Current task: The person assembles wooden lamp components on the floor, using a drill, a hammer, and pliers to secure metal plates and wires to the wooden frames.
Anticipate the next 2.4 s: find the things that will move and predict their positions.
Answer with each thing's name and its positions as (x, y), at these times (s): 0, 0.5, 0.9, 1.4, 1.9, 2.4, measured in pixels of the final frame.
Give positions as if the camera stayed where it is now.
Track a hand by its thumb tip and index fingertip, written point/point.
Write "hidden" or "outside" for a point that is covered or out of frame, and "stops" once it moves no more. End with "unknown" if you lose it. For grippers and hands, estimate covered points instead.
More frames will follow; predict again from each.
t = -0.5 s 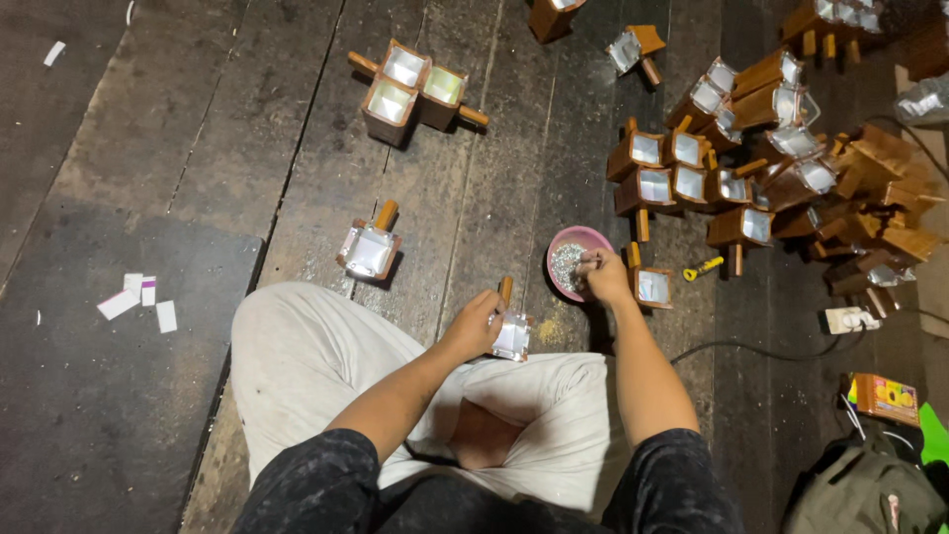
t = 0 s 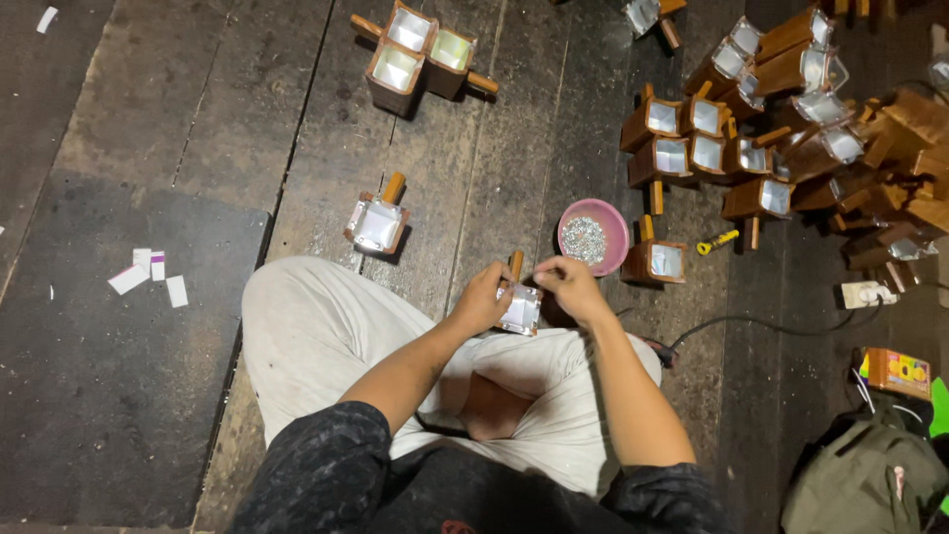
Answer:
small silver rivet: (534, 274) (512, 282) (510, 286) (509, 286) hidden hidden
right hand: (537, 276)/(535, 267) (517, 284)/(516, 279) (514, 285)/(514, 280) (517, 286)/(515, 281) (639, 358)/(642, 357) (658, 360)/(651, 358)

